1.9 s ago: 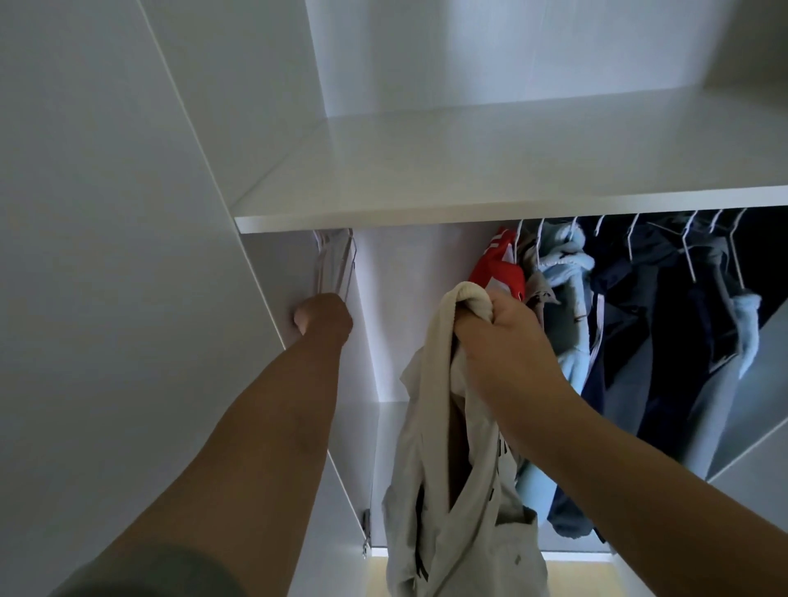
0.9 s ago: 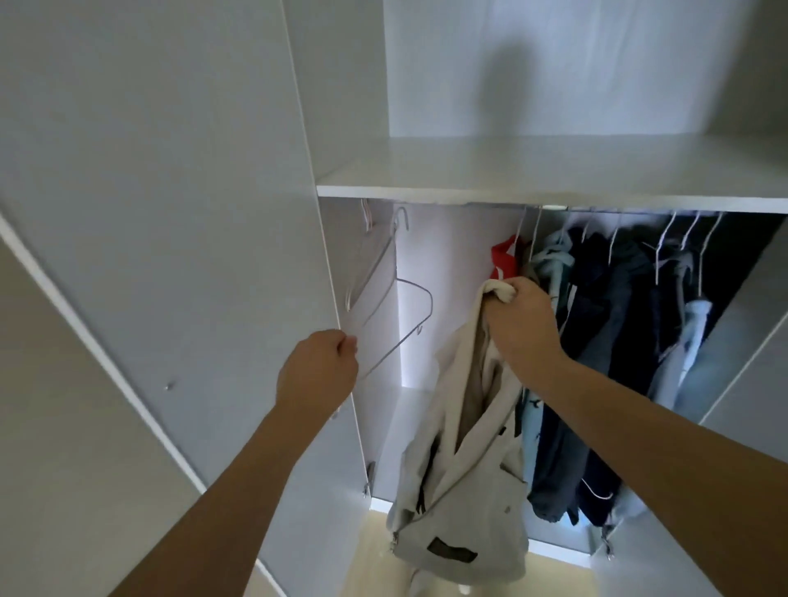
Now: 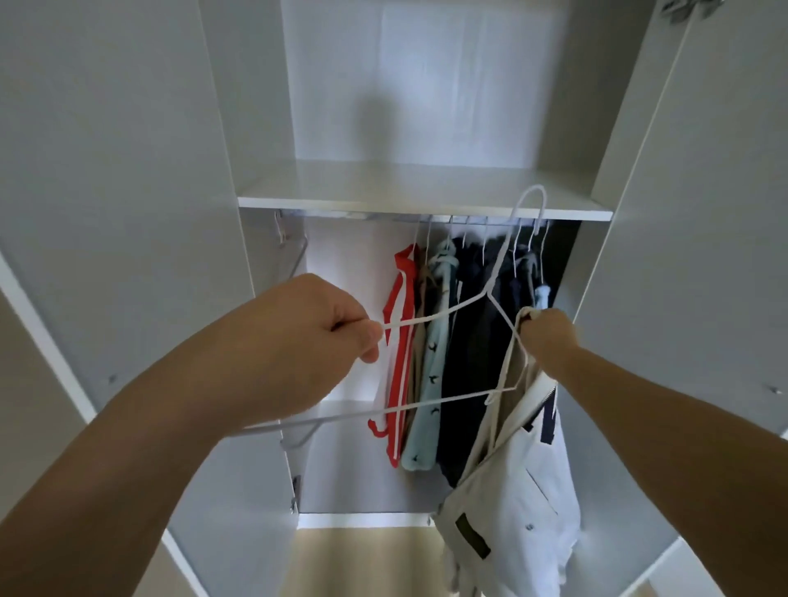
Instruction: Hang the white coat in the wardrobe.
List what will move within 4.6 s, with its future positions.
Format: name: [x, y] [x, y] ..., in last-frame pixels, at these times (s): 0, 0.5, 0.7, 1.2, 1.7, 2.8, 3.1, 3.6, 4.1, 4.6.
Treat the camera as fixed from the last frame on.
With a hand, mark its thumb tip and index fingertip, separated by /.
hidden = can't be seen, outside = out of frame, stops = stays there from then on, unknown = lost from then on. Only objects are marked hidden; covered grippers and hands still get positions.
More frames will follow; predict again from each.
white coat with dark lettering: [515, 480] [487, 435] [473, 424] [492, 451] [590, 494] [528, 465] [513, 442] [443, 450] [337, 489] [311, 421]
white clothes hanger: [443, 345] [456, 316] [478, 267] [474, 266] [565, 277] [575, 300] [584, 269] [460, 280] [336, 311] [335, 263]
left hand: [377, 313]/[376, 360] [385, 340]/[393, 366] [386, 318]/[399, 344] [366, 360]/[331, 338] [510, 476]/[482, 461] [521, 274]/[522, 280] [488, 312]/[507, 280] [391, 339]/[359, 359] [288, 407]/[278, 419] [293, 335]/[299, 343]
right hand: [526, 320]/[523, 331] [519, 270]/[508, 277] [519, 242]/[503, 246] [496, 238]/[523, 277] [589, 255]/[605, 292] [564, 322]/[575, 335] [568, 279]/[576, 304] [441, 301]/[450, 298] [338, 387]/[333, 339] [320, 311]/[323, 291]

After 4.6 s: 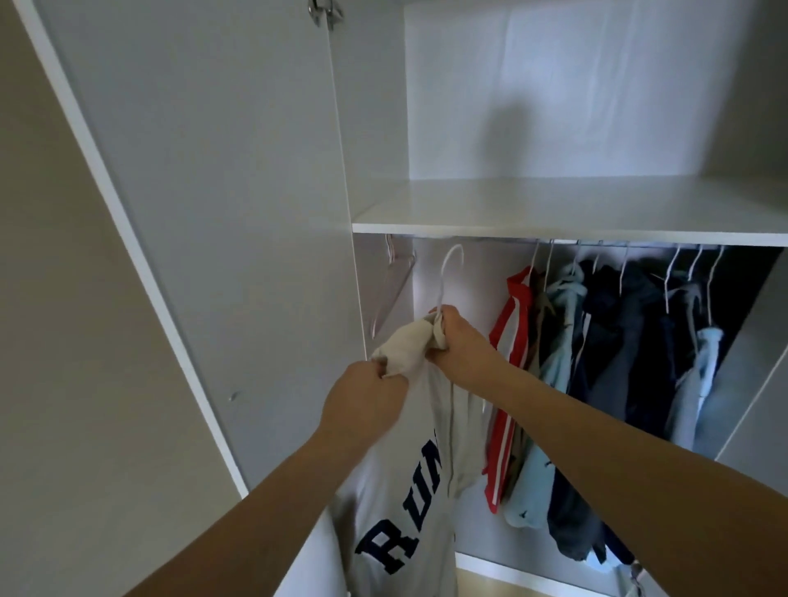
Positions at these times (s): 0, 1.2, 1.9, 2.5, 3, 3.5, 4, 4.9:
white coat with dark lettering: [404, 474] [464, 409] [473, 352] [479, 323] [489, 403] [471, 430] [464, 430] [469, 412]
white clothes hanger: [441, 299] [482, 259] [510, 262] [514, 264] [518, 266] [524, 266] [546, 263] [536, 272]
left hand: [392, 378]/[398, 388] [468, 296]/[473, 297] [507, 295]/[502, 292] [511, 303]/[511, 304] [510, 309]/[504, 313] [510, 309]/[502, 314] [533, 304]/[524, 297] [668, 452]/[668, 434]
right hand: [422, 348]/[427, 326] [482, 278]/[475, 266] [522, 281]/[514, 283] [522, 273]/[518, 272] [526, 280]/[518, 272] [540, 292]/[536, 280] [579, 296]/[577, 274] outside

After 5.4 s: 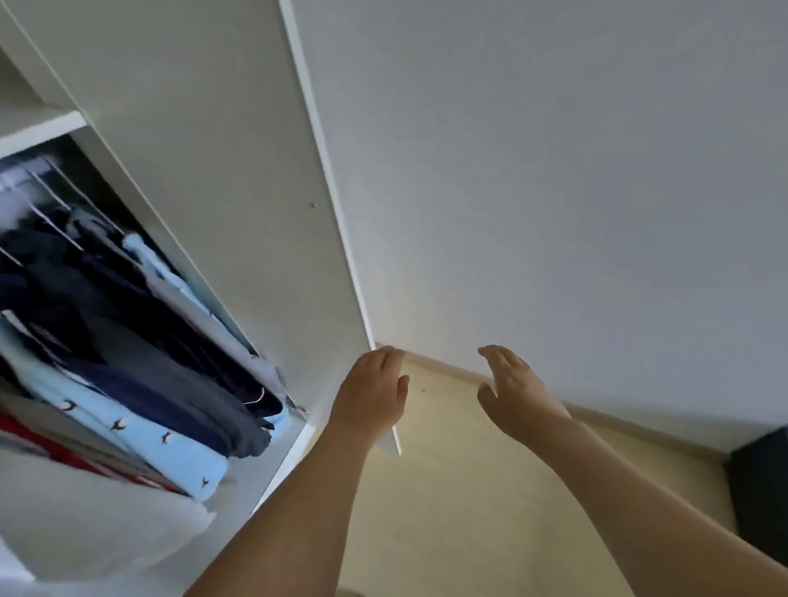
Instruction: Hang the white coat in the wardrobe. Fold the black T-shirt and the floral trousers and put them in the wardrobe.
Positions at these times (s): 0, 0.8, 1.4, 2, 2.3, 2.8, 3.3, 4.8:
left hand: [403, 376]/[400, 357] [753, 461]/[742, 429] outside unknown
right hand: [485, 380]/[480, 345] outside outside unknown

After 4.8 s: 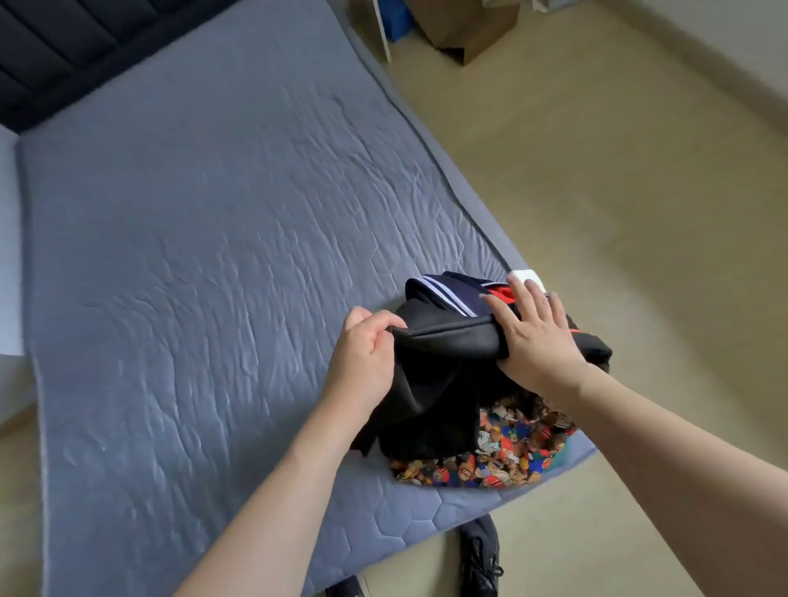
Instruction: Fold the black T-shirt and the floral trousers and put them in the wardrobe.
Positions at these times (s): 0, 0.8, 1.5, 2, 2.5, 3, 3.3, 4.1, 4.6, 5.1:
black shirt with colorful bear print: [462, 394] [119, 467] outside [81, 527] [194, 483] [221, 501] [193, 462] [183, 446] [165, 442] [182, 463]
left hand: [377, 331]/[406, 330] outside outside outside [110, 428]/[117, 415] [179, 403]/[189, 391] [144, 362]/[145, 353] [265, 373]/[269, 358] [279, 356]/[287, 349] [239, 503]/[245, 478]
right hand: [503, 355]/[489, 299] outside outside outside [190, 417]/[201, 395] [242, 428]/[247, 414] [226, 348]/[216, 337] [339, 366]/[342, 368] [335, 278]/[359, 268] [273, 491]/[297, 450]

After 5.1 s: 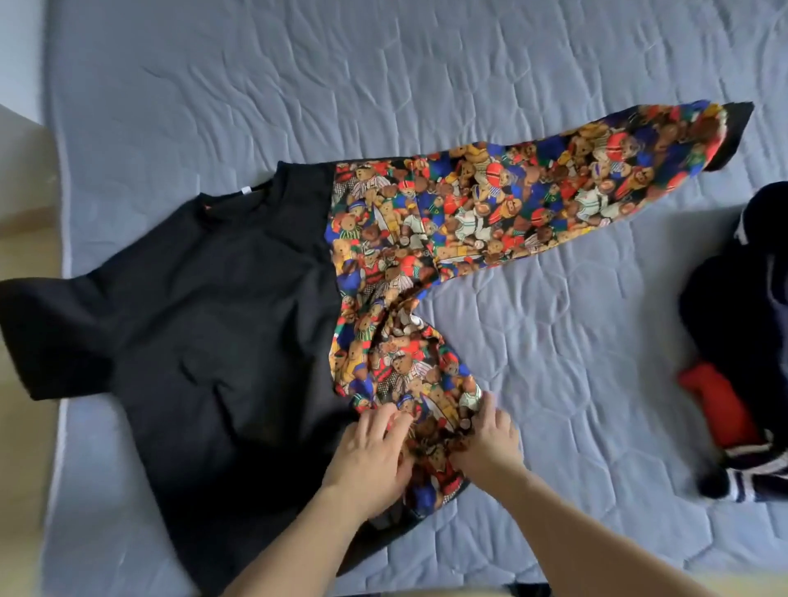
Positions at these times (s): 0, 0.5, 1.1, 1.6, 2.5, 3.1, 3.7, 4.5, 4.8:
black shirt with colorful bear print: [289, 357] [280, 373] [289, 384] [328, 393] [318, 318] [323, 300] [325, 357] [270, 384] [267, 381]
left hand: [412, 457]/[409, 416] [414, 540]/[403, 468] [439, 577]/[417, 492] outside/[507, 570] [479, 296]/[489, 281] [471, 252]/[485, 242] [342, 420]/[344, 375] [191, 557]/[211, 554] outside
right hand: [452, 448]/[483, 395] [470, 467]/[457, 429] [506, 505]/[509, 512] [567, 534]/[562, 515] [523, 407]/[525, 413] [542, 408]/[531, 405] [435, 443]/[404, 393] [260, 468]/[252, 419] [256, 458]/[245, 413]

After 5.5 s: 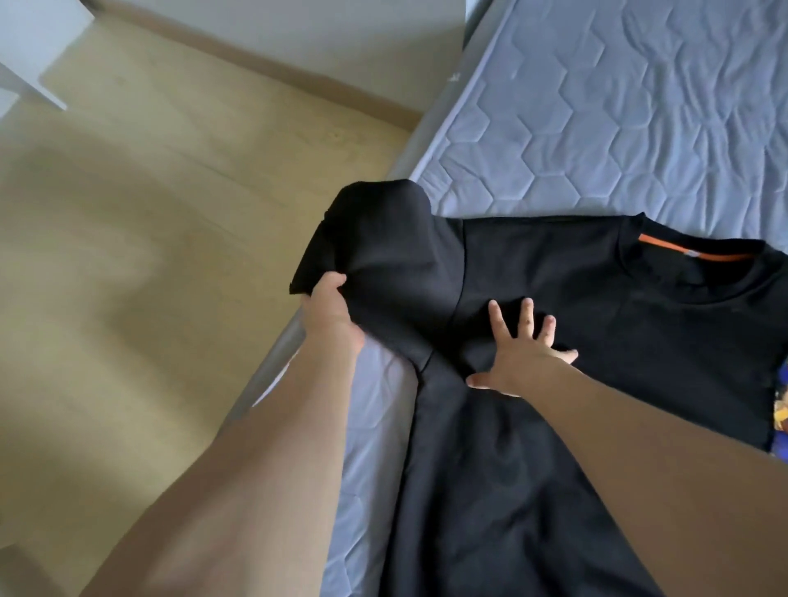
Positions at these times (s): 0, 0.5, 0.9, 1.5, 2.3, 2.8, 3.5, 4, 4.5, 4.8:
black shirt with colorful bear print: [628, 431] [597, 443] [657, 461] [629, 452] [630, 436] [555, 414] [616, 432] [631, 423] [658, 443] [618, 438]
left hand: [348, 280]/[336, 276] [312, 191]/[292, 174] [527, 392]/[576, 349] [480, 322]/[455, 287] [444, 313]/[423, 320] [412, 305]/[408, 330] [552, 361]/[538, 314] [626, 245]/[635, 241] [647, 300]/[642, 283] [573, 289]/[557, 249]
right hand: [465, 383]/[493, 300] [498, 303]/[490, 308] outside/[727, 279] [714, 364]/[725, 308] [591, 305]/[600, 285] [446, 230]/[444, 223] [660, 367]/[677, 368] [785, 285]/[784, 248] [730, 346]/[735, 298] [706, 337]/[735, 299]

